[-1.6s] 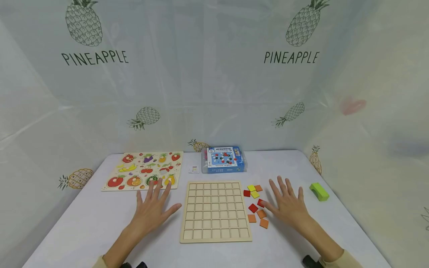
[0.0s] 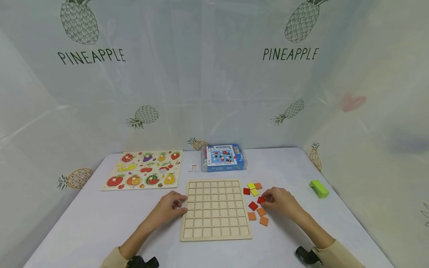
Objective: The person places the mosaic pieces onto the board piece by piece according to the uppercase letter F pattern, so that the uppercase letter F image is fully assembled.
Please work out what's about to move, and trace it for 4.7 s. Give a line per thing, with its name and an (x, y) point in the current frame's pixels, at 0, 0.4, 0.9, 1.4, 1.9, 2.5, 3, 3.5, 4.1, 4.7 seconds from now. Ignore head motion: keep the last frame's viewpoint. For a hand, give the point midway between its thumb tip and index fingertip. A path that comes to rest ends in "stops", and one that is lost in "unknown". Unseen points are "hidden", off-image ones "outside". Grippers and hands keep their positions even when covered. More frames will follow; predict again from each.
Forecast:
red square mosaic tile: (261, 200) (261, 200) (261, 200) (261, 199) (259, 196) (244, 190) (230, 189) (224, 189) stops
right hand: (264, 206) (264, 205) (264, 205) (265, 204) (261, 200) (247, 194) (232, 192) (226, 191) stops

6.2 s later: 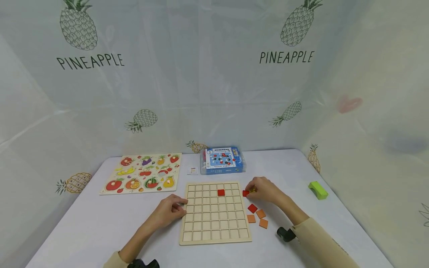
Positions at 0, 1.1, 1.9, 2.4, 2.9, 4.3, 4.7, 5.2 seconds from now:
red square mosaic tile: (245, 194) (245, 190) (232, 188) (220, 190) (214, 191) stops
right hand: (248, 197) (247, 194) (234, 192) (222, 193) (215, 195) (214, 196) (224, 195) (244, 205)

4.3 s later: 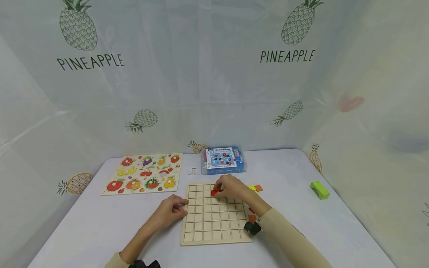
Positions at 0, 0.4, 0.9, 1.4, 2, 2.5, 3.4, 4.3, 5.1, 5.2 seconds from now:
red square mosaic tile: (251, 211) (251, 211) (251, 211) (253, 208) (254, 207) (254, 207) (249, 202) (219, 194) (208, 193) (207, 193)
right hand: (215, 196) (225, 195) (245, 205) (251, 211) (256, 212) (256, 212) (250, 206) (221, 197) (208, 196) (207, 196)

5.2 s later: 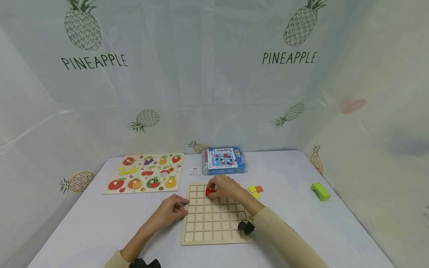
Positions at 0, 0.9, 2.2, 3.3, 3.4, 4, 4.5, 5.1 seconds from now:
right hand: (208, 196) (207, 197) (251, 188) (260, 192) (260, 192) (261, 192) (262, 193) (255, 190)

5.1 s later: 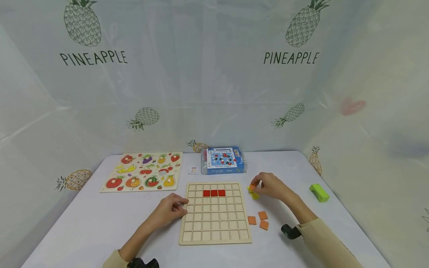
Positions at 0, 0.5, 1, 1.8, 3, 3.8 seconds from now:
orange square mosaic tile: (252, 188) (244, 189) (230, 192) (215, 196) (207, 200) (207, 200)
right hand: (255, 191) (245, 192) (230, 195) (215, 200) (207, 203) (210, 200)

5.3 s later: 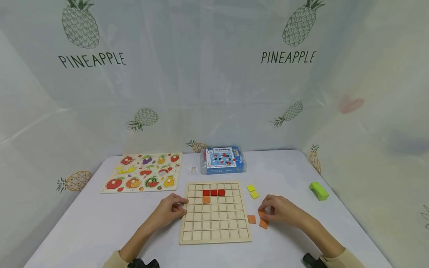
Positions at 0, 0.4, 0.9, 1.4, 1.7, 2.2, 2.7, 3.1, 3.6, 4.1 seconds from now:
orange square mosaic tile: (262, 214) (262, 214) (262, 214) (257, 210) (250, 208) (231, 207) (214, 206) (208, 206) stops
right hand: (263, 218) (264, 218) (263, 218) (258, 215) (250, 213) (232, 211) (213, 209) (206, 210) stops

